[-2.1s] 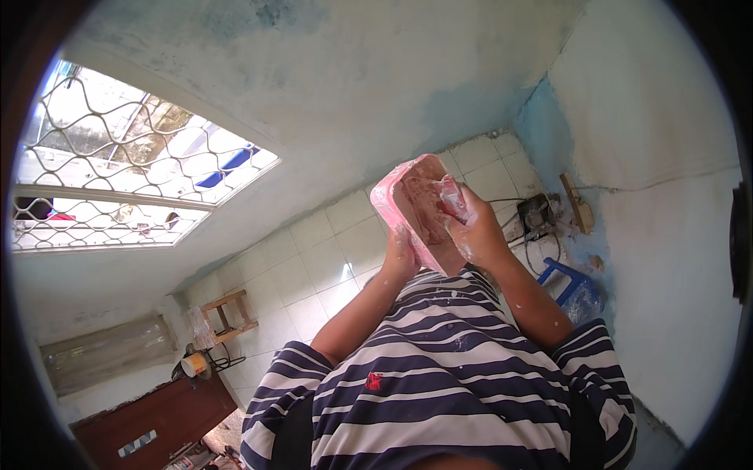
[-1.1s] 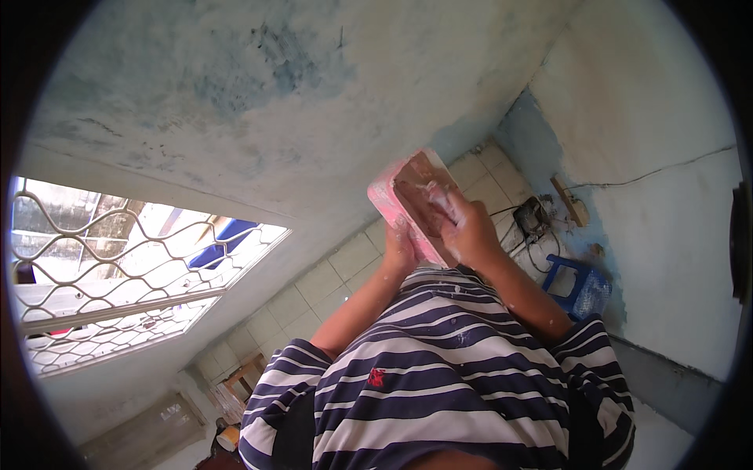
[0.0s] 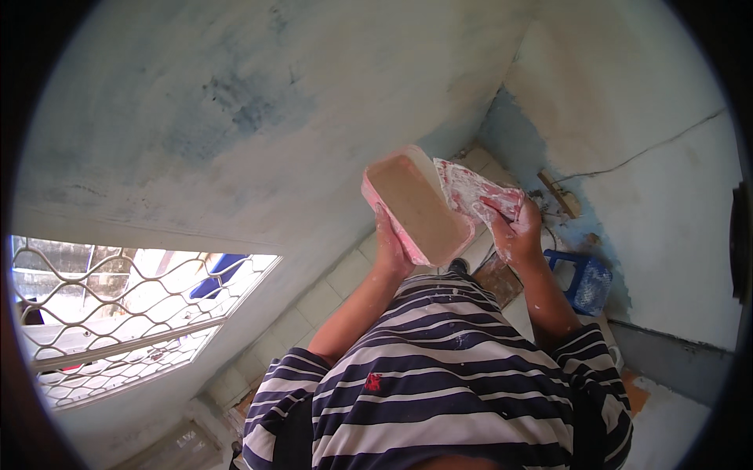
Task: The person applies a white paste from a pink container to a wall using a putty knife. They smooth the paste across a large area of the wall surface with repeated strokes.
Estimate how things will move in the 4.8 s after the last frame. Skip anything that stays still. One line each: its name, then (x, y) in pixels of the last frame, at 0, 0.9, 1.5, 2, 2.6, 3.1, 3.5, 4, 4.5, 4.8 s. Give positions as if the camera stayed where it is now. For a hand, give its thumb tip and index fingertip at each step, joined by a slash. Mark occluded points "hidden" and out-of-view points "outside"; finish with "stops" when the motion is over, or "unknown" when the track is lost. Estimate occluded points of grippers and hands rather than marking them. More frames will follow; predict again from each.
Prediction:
pink plastic container: (416, 208) (526, 178) (532, 169) (545, 164) (554, 178) (556, 189) (551, 191) (553, 192) (551, 186) (547, 189)
red putty knife: (473, 194) (592, 182) (576, 167) (589, 157) (578, 166) (581, 171) (572, 188) (581, 174) (584, 167) (572, 178)
left hand: (379, 203)/(409, 191) (498, 167)/(517, 158) (515, 164)/(521, 160) (520, 143)/(542, 143) (536, 157)/(552, 159) (545, 172)/(552, 175) (543, 175)/(548, 176) (535, 173)/(547, 175) (531, 169)/(541, 169) (531, 171)/(541, 172)
right hand: (489, 207)/(487, 183) (594, 205)/(598, 183) (586, 179)/(594, 153) (597, 173)/(603, 158) (595, 171)/(593, 148) (587, 174)/(586, 153) (580, 192)/(573, 170) (588, 189)/(578, 164) (586, 170)/(579, 146) (579, 188)/(570, 166)

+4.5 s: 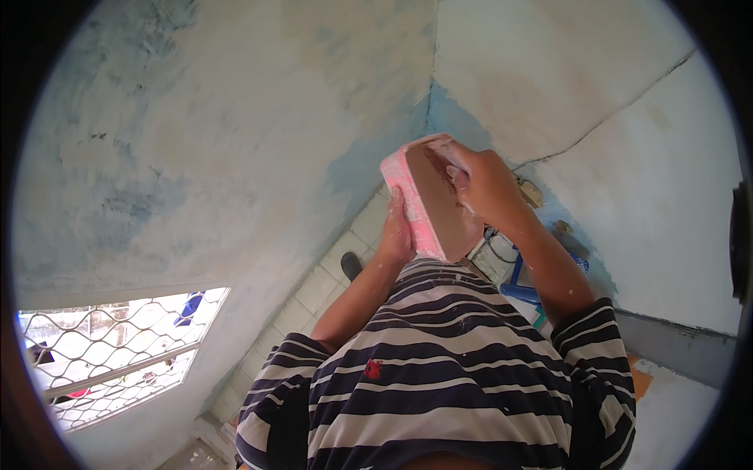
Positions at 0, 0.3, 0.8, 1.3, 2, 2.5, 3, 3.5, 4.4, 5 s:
pink plastic container: (429, 197) (423, 202) (424, 199) (420, 194) (427, 201) (430, 204) (429, 201) (429, 201) (381, 157) (364, 141)
red putty knife: (449, 173) (431, 191) (430, 186) (431, 191) (431, 164) (433, 169) (427, 165) (430, 160) (362, 161) (348, 138)
left hand: (392, 186)/(419, 179) (391, 189)/(418, 182) (388, 188)/(417, 179) (380, 186)/(413, 174) (390, 188)/(420, 181) (392, 190)/(422, 181) (388, 187)/(418, 177) (389, 185)/(420, 175) (344, 143)/(377, 137) (329, 131)/(359, 123)
right hand: (455, 174)/(438, 147) (446, 200)/(425, 177) (449, 198)/(429, 176) (447, 203)/(426, 181) (442, 181)/(425, 159) (445, 182)/(434, 162) (439, 176)/(428, 154) (440, 174)/(430, 151) (373, 162)/(366, 136) (355, 144)/(356, 119)

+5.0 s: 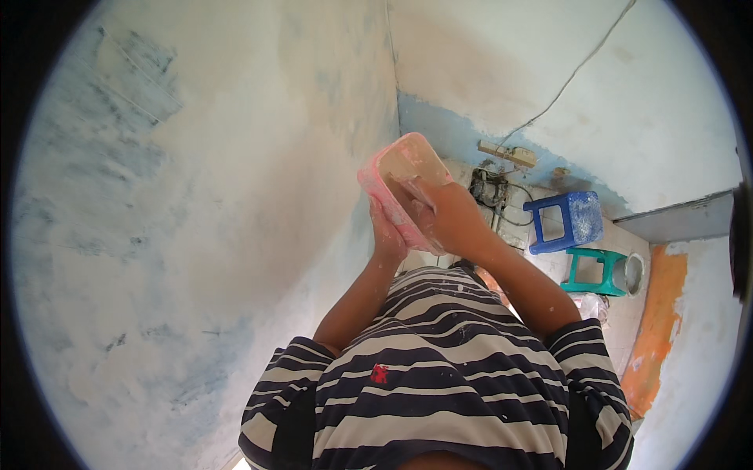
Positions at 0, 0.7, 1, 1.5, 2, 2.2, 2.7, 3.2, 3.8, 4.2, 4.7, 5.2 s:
pink plastic container: (408, 189) (399, 185) (392, 181) (396, 184) (399, 186) (400, 188) (403, 194) (403, 194) (404, 194) (410, 193) (444, 166) (479, 146)
red putty knife: (411, 199) (409, 168) (390, 181) (393, 183) (395, 186) (398, 189) (401, 199) (424, 185) (400, 204) (415, 190) (460, 157) (492, 119)
right hand: (422, 202)/(410, 175) (415, 178)/(408, 152) (402, 186)/(394, 159) (397, 189)/(390, 165) (405, 186)/(394, 161) (414, 191)/(403, 166) (419, 204)/(402, 181) (433, 193)/(413, 163) (410, 200)/(388, 175) (424, 194)/(406, 169) (467, 160)/(452, 141) (502, 131)/(495, 120)

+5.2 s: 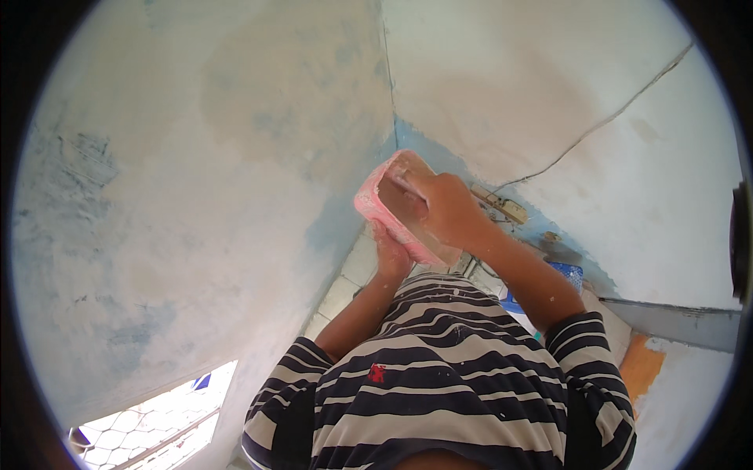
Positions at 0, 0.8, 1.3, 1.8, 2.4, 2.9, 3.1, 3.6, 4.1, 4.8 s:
pink plastic container: (405, 208) (429, 206) (423, 202) (424, 193) (404, 162) (400, 168) (402, 169) (405, 171) (404, 170) (414, 183)
red putty knife: (407, 188) (426, 190) (428, 186) (475, 163) (452, 175) (444, 176) (456, 173) (457, 178) (452, 186) (490, 156)
left hand: (370, 220)/(386, 196) (391, 216)/(405, 188) (389, 213)/(399, 182) (382, 196)/(401, 176) (373, 178)/(373, 159) (374, 182)/(361, 170) (375, 181)/(364, 169) (375, 181)/(378, 166) (374, 174)/(384, 161) (372, 183)/(393, 160)
right hand: (415, 203)/(412, 189) (444, 197)/(429, 176) (444, 199)/(439, 177) (494, 169)/(491, 156) (476, 190)/(462, 172) (471, 194)/(459, 180) (484, 193)/(474, 178) (485, 198)/(474, 182) (473, 199)/(464, 187) (512, 161)/(508, 142)

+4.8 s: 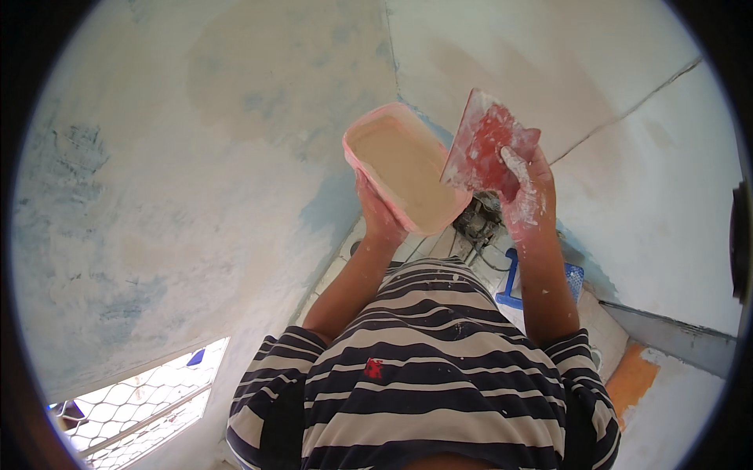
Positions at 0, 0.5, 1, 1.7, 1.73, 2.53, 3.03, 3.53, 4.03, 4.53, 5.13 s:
pink plastic container: (405, 168) (433, 194) (453, 228) (464, 223) (461, 221) (388, 217) (337, 250) (341, 260) (331, 257) (317, 256) (256, 306)
red putty knife: (485, 145) (470, 188) (465, 190) (494, 146) (500, 143) (449, 244) (371, 271) (331, 274) (341, 267) (344, 255) (353, 235)
left hand: (359, 166)/(384, 143) (407, 163)/(435, 162) (443, 175)/(469, 181) (445, 187)/(467, 190) (442, 187)/(465, 189) (345, 200)/(377, 188) (301, 239)/(331, 229) (307, 248)/(336, 237) (309, 245)/(331, 233) (290, 248)/(313, 235) (234, 318)/(248, 297)
right hand: (508, 152)/(507, 131) (496, 177)/(490, 149) (481, 184)/(477, 158) (516, 145)/(523, 131) (522, 148)/(529, 133) (467, 230)/(463, 206) (382, 265)/(389, 250) (349, 263)/(353, 239) (355, 255)/(358, 232) (361, 244)/(358, 225) (361, 237)/(360, 226)

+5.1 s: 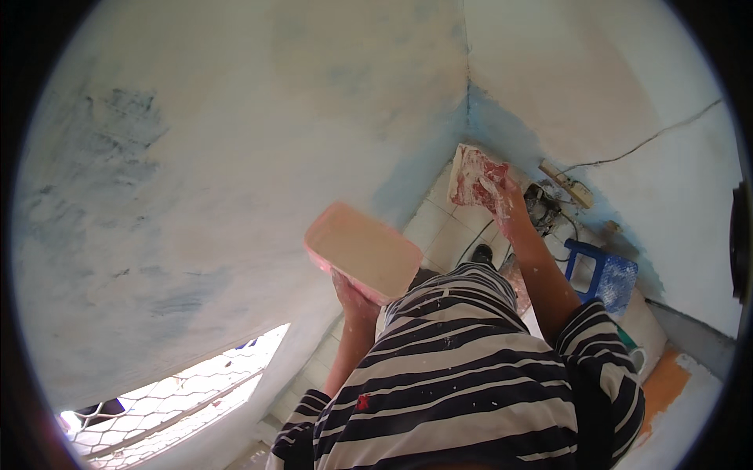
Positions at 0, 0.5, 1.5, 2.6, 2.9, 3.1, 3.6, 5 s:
pink plastic container: (362, 253) (369, 294) (392, 384) (369, 372) (382, 374) (381, 378) (356, 376) (327, 362)
red putty knife: (475, 177) (467, 172) (493, 150) (428, 235) (479, 145) (441, 244) (421, 250) (410, 241)
left hand: (333, 265)/(350, 243) (356, 317)/(355, 292) (384, 417)/(374, 382) (353, 395)/(355, 369) (362, 395)/(368, 371) (364, 399)/(368, 377) (336, 390)/(342, 370) (308, 372)/(314, 356)
right hand: (486, 178)/(482, 170) (471, 176)/(468, 168) (495, 183)/(488, 172) (441, 233)/(434, 219) (479, 180)/(472, 178) (454, 245)/(445, 236) (431, 248)/(424, 238) (420, 239)/(415, 227)

